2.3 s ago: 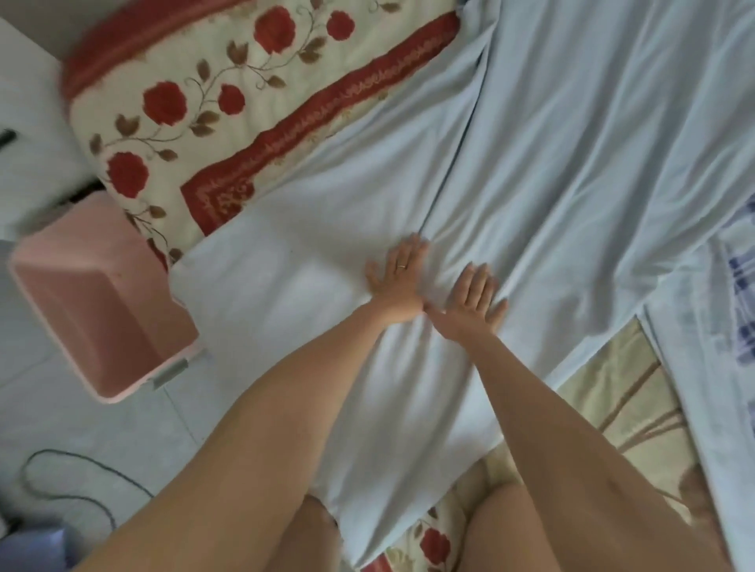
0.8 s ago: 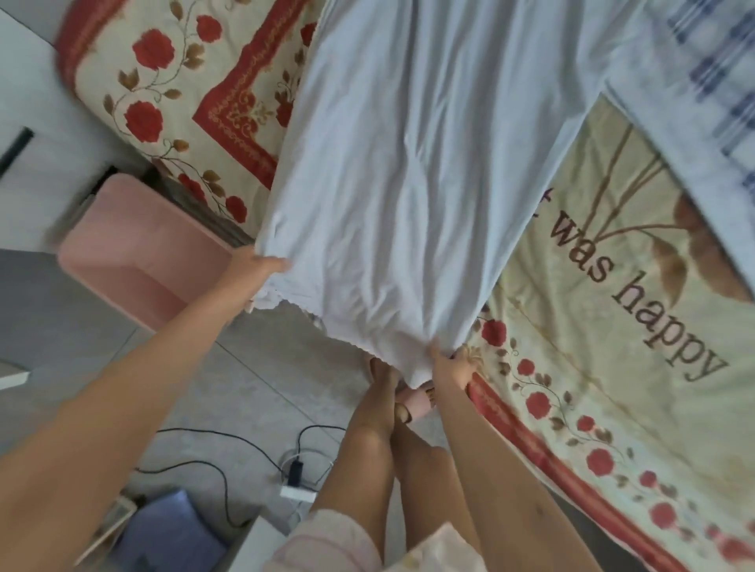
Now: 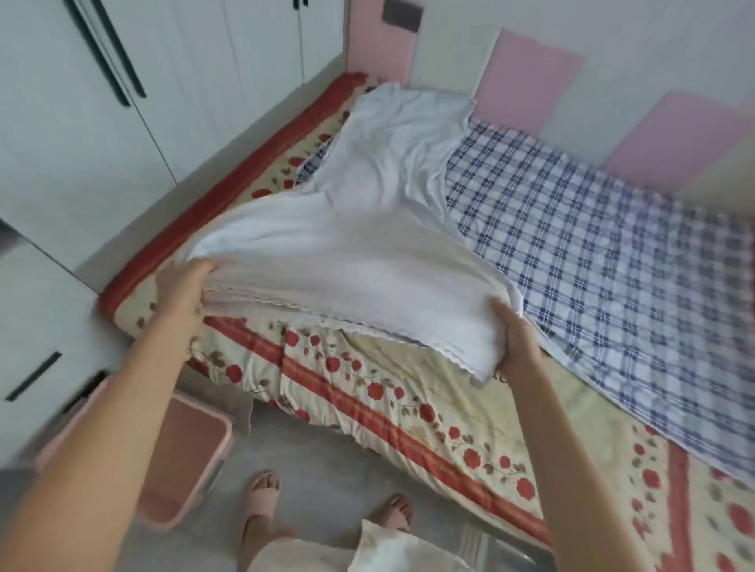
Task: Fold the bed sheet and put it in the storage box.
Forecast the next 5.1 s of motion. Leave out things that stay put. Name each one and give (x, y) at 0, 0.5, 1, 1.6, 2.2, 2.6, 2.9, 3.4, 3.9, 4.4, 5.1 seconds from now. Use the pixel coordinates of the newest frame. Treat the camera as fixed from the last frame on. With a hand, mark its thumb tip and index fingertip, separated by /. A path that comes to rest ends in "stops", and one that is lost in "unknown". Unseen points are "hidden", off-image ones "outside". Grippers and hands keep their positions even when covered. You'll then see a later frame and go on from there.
pale striped bed sheet: (377, 218) (300, 225) (300, 293) (296, 314) (310, 294) (365, 126) outside outside (284, 249) (315, 369) (342, 401)
left hand: (228, 266)/(216, 263) (144, 291)/(152, 293) (186, 396)/(186, 418) (118, 456)/(108, 463) (156, 447)/(146, 454) outside unknown
right hand: (482, 304)/(479, 315) (407, 342)/(409, 350) (365, 529)/(370, 529) (372, 543)/(380, 546) (346, 527)/(367, 543) (538, 44)/(535, 45) unknown

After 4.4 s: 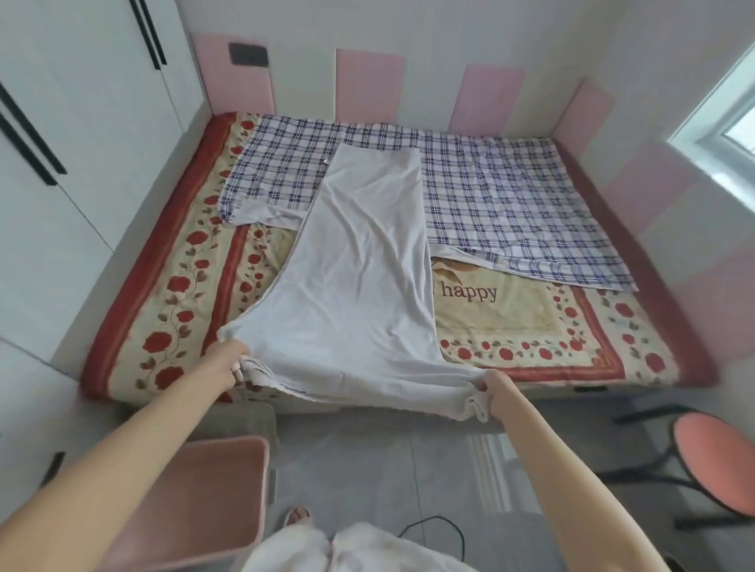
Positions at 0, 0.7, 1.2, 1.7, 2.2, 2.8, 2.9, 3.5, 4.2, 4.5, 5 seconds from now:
pale striped bed sheet: (360, 283) (382, 303) (399, 126) outside (456, 149) (394, 323) (397, 338) (409, 339) (393, 261) (400, 214) (392, 254)
left hand: (241, 357)/(245, 358) (289, 419)/(284, 413) (342, 14)/(338, 29) outside (322, 79)/(283, 69) (314, 399)/(305, 400) (307, 426)/(299, 417) (348, 380)/(337, 379) (326, 177)/(326, 175) (348, 143)/(349, 141) (371, 236)/(365, 226)
right hand: (481, 388)/(476, 390) (463, 459)/(474, 456) (518, 20)/(521, 25) outside (622, 123)/(634, 110) (520, 396)/(514, 393) (518, 426)/(521, 423) (487, 417)/(475, 423) (493, 227)/(491, 226) (478, 177)/(478, 176) (433, 236)/(449, 225)

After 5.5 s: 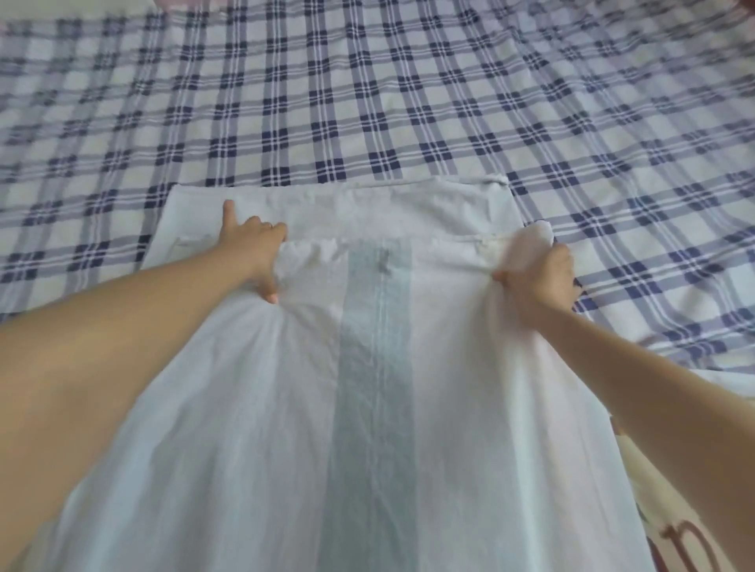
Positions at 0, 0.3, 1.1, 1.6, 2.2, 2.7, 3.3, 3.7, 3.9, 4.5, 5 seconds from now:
pale striped bed sheet: (366, 401) (361, 420) (348, 348) (350, 334) (349, 334) (349, 325) (357, 327) (346, 341) (337, 341) (328, 324) (319, 303)
left hand: (279, 300)/(277, 240) (252, 283)/(247, 277) (292, 263)/(272, 236) (287, 240)/(267, 211) (325, 224)/(320, 215) (331, 176)/(309, 173) (371, 252)/(352, 219) (302, 231)/(314, 215) (190, 226)/(164, 209) (206, 216)/(181, 194) (186, 181)/(154, 159)
right hand: (498, 273)/(544, 257) (538, 262)/(545, 252) (480, 233)/(509, 221) (494, 184)/(492, 188) (492, 188)/(497, 186) (494, 178)/(496, 190) (507, 178)/(511, 185) (357, 234)/(368, 209) (354, 237)/(369, 210) stops

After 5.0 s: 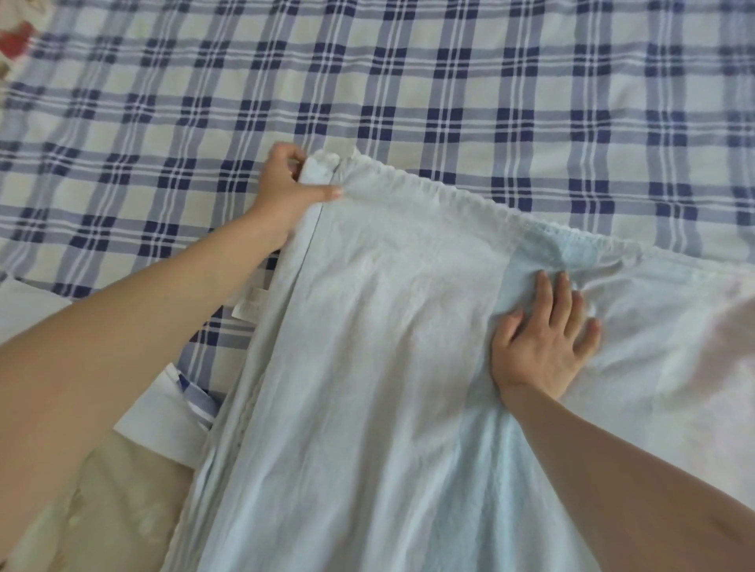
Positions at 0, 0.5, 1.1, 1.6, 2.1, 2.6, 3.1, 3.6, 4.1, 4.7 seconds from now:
pale striped bed sheet: (466, 401) (471, 400) (468, 474) outside outside outside outside outside hidden hidden
left hand: (339, 192)/(310, 160) (391, 277)/(418, 238) (433, 421)/(434, 363) outside outside outside outside outside unknown
right hand: (520, 313)/(550, 276) (518, 313)/(548, 275) (501, 313)/(541, 276) outside outside outside outside outside unknown

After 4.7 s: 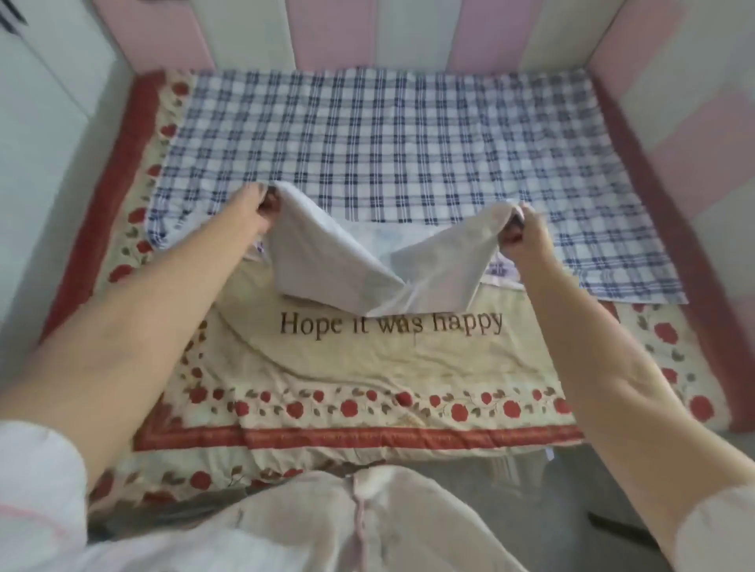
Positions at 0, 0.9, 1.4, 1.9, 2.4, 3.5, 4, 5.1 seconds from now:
pale striped bed sheet: (383, 265) (357, 286) (339, 331) (323, 371) (347, 304) (353, 301) (354, 307) (354, 311)
left hand: (272, 194)/(273, 185) (201, 309)/(201, 300) unknown
right hand: (511, 211)/(516, 219) (532, 327)/(522, 316) unknown

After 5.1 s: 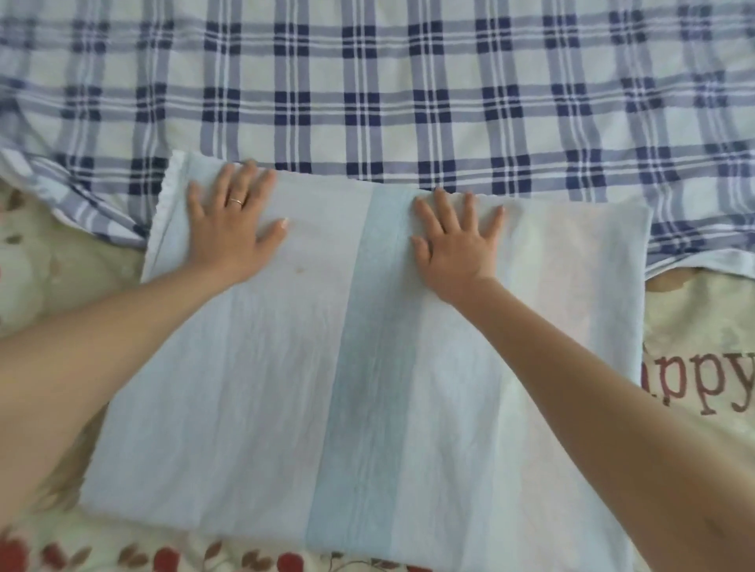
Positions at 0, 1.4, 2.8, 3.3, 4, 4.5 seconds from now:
pale striped bed sheet: (372, 372) (372, 364) (206, 379) (214, 371) (251, 358) (247, 346)
left hand: (282, 220)/(266, 173) (299, 516)/(269, 456) (103, 485)/(65, 439) (102, 494)/(79, 463) (175, 214)/(150, 206) (164, 204)/(136, 168)
right hand: (418, 231)/(423, 192) outside/(602, 535) (261, 466)/(266, 423) (290, 475)/(329, 426) (357, 184)/(342, 143) (308, 189)/(296, 148)

